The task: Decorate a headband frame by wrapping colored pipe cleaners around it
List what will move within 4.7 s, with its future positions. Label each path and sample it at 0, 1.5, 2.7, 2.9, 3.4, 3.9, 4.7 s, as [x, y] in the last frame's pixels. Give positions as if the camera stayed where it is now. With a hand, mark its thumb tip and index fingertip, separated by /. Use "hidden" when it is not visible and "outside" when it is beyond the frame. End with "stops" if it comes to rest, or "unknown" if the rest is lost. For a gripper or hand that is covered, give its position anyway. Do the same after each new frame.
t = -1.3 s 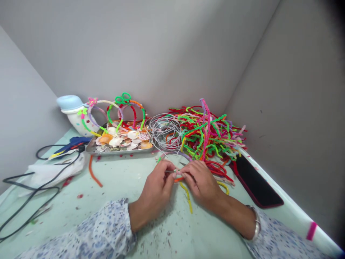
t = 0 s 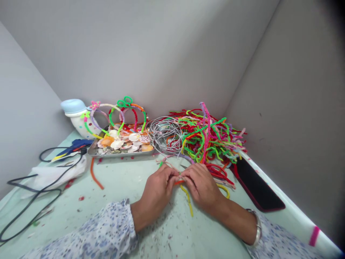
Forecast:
pink, lilac and green wrapped headband: [177, 155] [177, 155] [176, 155] [176, 158] [178, 156] [178, 162] [173, 149]
left hand: [176, 176]/[179, 179] [177, 175]/[173, 185] [170, 169]/[171, 163] [160, 163]/[160, 155] [160, 179]/[169, 177] [162, 164]/[164, 174] [156, 161]/[157, 172]
right hand: [185, 177]/[182, 179] [183, 177]/[181, 179] [191, 169]/[187, 168] [196, 166]/[191, 165] [197, 181]/[193, 177] [200, 176]/[199, 177] [198, 168]/[193, 158]

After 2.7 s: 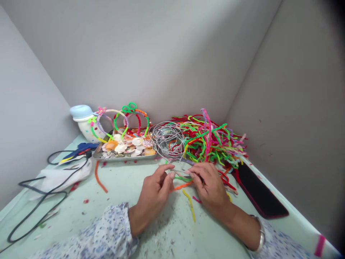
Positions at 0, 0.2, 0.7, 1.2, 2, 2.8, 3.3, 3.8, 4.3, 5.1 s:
pink, lilac and green wrapped headband: [179, 160] [178, 162] [181, 161] [180, 166] [175, 153] [176, 149] [175, 150] [175, 150] [174, 150] [170, 146]
left hand: [173, 173]/[174, 168] [164, 167]/[163, 160] [164, 182]/[172, 181] [165, 168]/[167, 178] [160, 165]/[160, 175] [161, 164]/[165, 169] [160, 163]/[163, 169] [159, 163]/[163, 170] [159, 162]/[160, 171] [179, 189]/[186, 182]
right hand: [193, 173]/[189, 172] [198, 171]/[194, 169] [199, 185]/[195, 181] [203, 181]/[201, 181] [200, 172]/[195, 163] [193, 170]/[191, 165] [192, 171]/[191, 167] [192, 171]/[191, 168] [192, 171]/[191, 168] [187, 172]/[187, 168]

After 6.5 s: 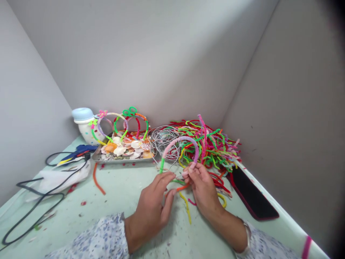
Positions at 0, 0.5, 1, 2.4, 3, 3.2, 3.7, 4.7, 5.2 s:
pink, lilac and green wrapped headband: [182, 138] [176, 145] [175, 158] [159, 141] [159, 140] [158, 140] [155, 139] [156, 141] [158, 144]
short green pipe cleaner: [180, 181] [180, 181] [180, 181] [180, 181] [180, 181] [180, 181] [178, 181] [175, 196] [174, 202]
kinked green pipe cleaner: hidden hidden hidden hidden hidden [205, 135] [208, 130] [201, 124] [204, 124]
left hand: [171, 192]/[177, 178] [177, 186]/[177, 181] [175, 183]/[176, 184] [172, 181]/[171, 179] [173, 179]/[172, 178] [173, 178]/[172, 177] [169, 176]/[170, 175] [172, 183]/[172, 184] [172, 189]/[173, 189]
right hand: [190, 168]/[190, 167] [186, 169]/[187, 168] [177, 176]/[177, 176] [215, 133]/[216, 129] [209, 142]/[207, 149] [198, 147]/[203, 155] [206, 137]/[204, 142] [190, 128]/[190, 128] [194, 122]/[195, 129]

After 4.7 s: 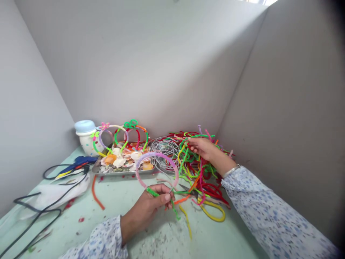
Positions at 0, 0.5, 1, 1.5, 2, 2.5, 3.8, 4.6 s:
pink, lilac and green wrapped headband: [156, 154] [158, 157] [163, 162] [156, 151] [152, 152] [157, 153] [164, 160] [179, 146]
long green pipe cleaner: hidden hidden [188, 177] [212, 201] [216, 216] [215, 227] [208, 232] [194, 233]
short green pipe cleaner: [175, 210] [174, 217] [176, 223] [179, 192] [174, 192] [174, 198] hidden hidden
left hand: [172, 197]/[173, 198] [173, 203]/[173, 203] [176, 209]/[177, 209] [168, 190]/[170, 190] [165, 186]/[167, 186] [171, 193]/[170, 192] [174, 195]/[172, 198] [176, 199]/[173, 203]
right hand: [188, 140]/[188, 140] [191, 134]/[193, 141] [191, 168]/[190, 172] [187, 179]/[190, 182] [184, 191]/[186, 194] [178, 199]/[173, 194] [180, 193]/[179, 201] [184, 178]/[181, 179]

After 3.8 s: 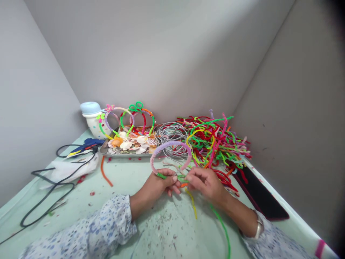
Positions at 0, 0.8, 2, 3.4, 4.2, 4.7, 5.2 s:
pink, lilac and green wrapped headband: [171, 143] [188, 129] [177, 145] [177, 145] [178, 145] [180, 147] [185, 148]
long green pipe cleaner: [217, 214] [201, 214] [205, 222] [205, 227] stops
right hand: [188, 175]/[186, 183] [192, 162]/[189, 163] [181, 177]/[181, 177] [181, 179]/[179, 178] [182, 178]/[180, 177] stops

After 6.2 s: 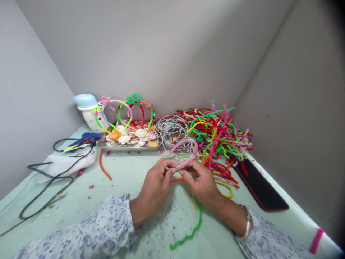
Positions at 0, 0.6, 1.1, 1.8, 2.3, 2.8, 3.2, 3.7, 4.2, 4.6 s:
pink, lilac and green wrapped headband: [187, 141] [188, 141] [190, 143] [193, 148] [194, 149] [194, 147] [193, 145] [174, 119] [176, 131] [179, 138]
long green pipe cleaner: [200, 218] [196, 216] [195, 209] [194, 203] [196, 200] [184, 183] [179, 175] [165, 155] [173, 158] [177, 162]
short yellow pipe cleaner: [194, 199] [194, 199] [194, 199] [194, 199] [194, 199] [194, 199] [180, 190] [169, 182] hidden hidden
left hand: [173, 169]/[178, 169] [176, 169]/[178, 170] [178, 170]/[178, 173] [184, 174]/[181, 177] [183, 173]/[181, 176] [184, 174]/[185, 174] [187, 174]/[190, 171] [165, 149]/[166, 147] [170, 161]/[172, 159] [175, 167]/[177, 168]
right hand: [181, 170]/[178, 168] [183, 168]/[179, 167] [184, 167]/[181, 168] [185, 168]/[181, 171] [184, 169]/[182, 171] [185, 167]/[184, 163] [187, 167]/[186, 159] [175, 178]/[174, 176] [180, 162]/[176, 158] [182, 159]/[181, 165]

